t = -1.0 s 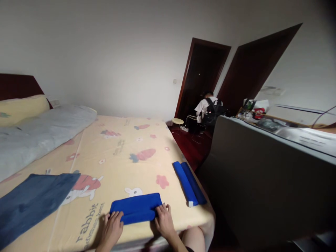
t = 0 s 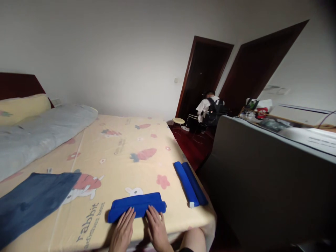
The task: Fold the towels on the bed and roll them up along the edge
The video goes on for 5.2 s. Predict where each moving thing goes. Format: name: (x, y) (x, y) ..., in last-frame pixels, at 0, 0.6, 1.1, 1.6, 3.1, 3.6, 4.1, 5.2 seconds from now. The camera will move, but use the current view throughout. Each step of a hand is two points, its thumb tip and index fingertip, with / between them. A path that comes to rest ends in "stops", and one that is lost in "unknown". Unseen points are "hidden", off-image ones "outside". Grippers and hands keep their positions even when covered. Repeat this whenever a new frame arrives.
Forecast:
bright blue towel: (138, 206) (137, 201) (137, 203) (139, 198) (153, 202) (175, 197) (190, 163) (192, 183)
left hand: (128, 223)/(135, 210) (127, 209)/(128, 198) (128, 214)/(131, 200) (125, 205)/(127, 191) unknown
right hand: (149, 222)/(146, 208) (149, 201)/(146, 193) (148, 212)/(145, 198) (150, 203)/(150, 187) (155, 194)/(157, 186) (179, 188)/(179, 183) (200, 155)/(204, 153) (201, 206)/(206, 199)

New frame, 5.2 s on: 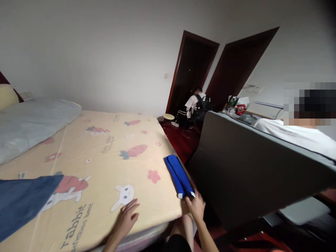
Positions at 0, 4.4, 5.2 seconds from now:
gray-blue towel with lettering: (19, 201) hidden (130, 197)
right hand: (189, 196)/(193, 189) (197, 215)/(194, 214) (144, 207)/(145, 204)

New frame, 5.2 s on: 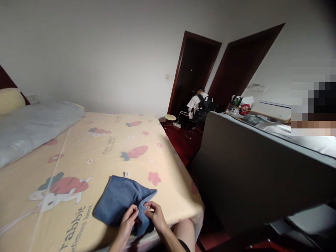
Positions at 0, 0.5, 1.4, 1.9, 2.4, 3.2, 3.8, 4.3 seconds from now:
gray-blue towel with lettering: (124, 202) (123, 207) (122, 214) (135, 211) (140, 205) (114, 163) (127, 195) (127, 201)
left hand: (139, 210)/(137, 214) (132, 191)/(132, 192) (142, 204)/(140, 206) (137, 208)/(134, 203) (114, 190)/(108, 193) (55, 155)/(53, 153) (65, 230)/(64, 230) (69, 225)/(71, 224)
right hand: (143, 211)/(145, 207) (145, 225)/(138, 216) (138, 206)/(137, 204) (152, 192)/(156, 197) (165, 195)/(162, 190) (186, 152)/(184, 151) (190, 205)/(185, 200) (185, 198)/(180, 197)

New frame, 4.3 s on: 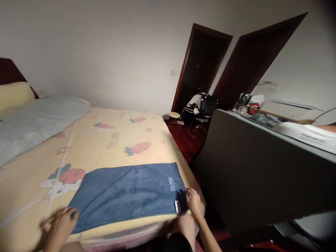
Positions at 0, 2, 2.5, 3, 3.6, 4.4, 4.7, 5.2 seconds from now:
gray-blue towel with lettering: (130, 193) (129, 202) (128, 200) (129, 195) (131, 193) stops
left hand: (76, 211)/(78, 211) (105, 173)/(102, 169) unknown
right hand: (187, 194)/(182, 193) (154, 175)/(155, 169) (176, 166)/(175, 167) (178, 167)/(176, 165) (161, 169)/(161, 162) (144, 171)/(145, 165) (173, 169)/(174, 165) (139, 179)/(139, 170)

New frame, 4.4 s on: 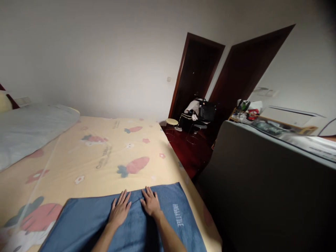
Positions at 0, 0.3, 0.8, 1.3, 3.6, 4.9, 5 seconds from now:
left hand: (130, 202)/(130, 192) (81, 212)/(82, 199) (128, 212)/(129, 200) (96, 238)/(100, 223) outside/(83, 237) (93, 208)/(93, 195) (100, 211)/(102, 198)
right hand: (141, 199)/(142, 189) (176, 193)/(178, 186) (134, 212)/(135, 199) (161, 230)/(156, 219) (175, 232)/(172, 216) (146, 225)/(143, 217) (144, 224)/(142, 214)

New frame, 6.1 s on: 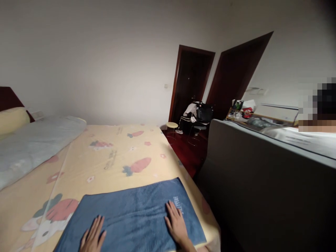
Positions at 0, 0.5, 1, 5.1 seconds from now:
gray-blue towel with lettering: (133, 218) (133, 218) (133, 218) (140, 207)
left hand: (105, 233)/(105, 218) (130, 223)/(133, 212) (87, 241)/(89, 226) (129, 166)/(126, 170)
right hand: (165, 217)/(164, 204) (145, 220)/(143, 209) (176, 214)/(176, 203) (170, 217)/(165, 213)

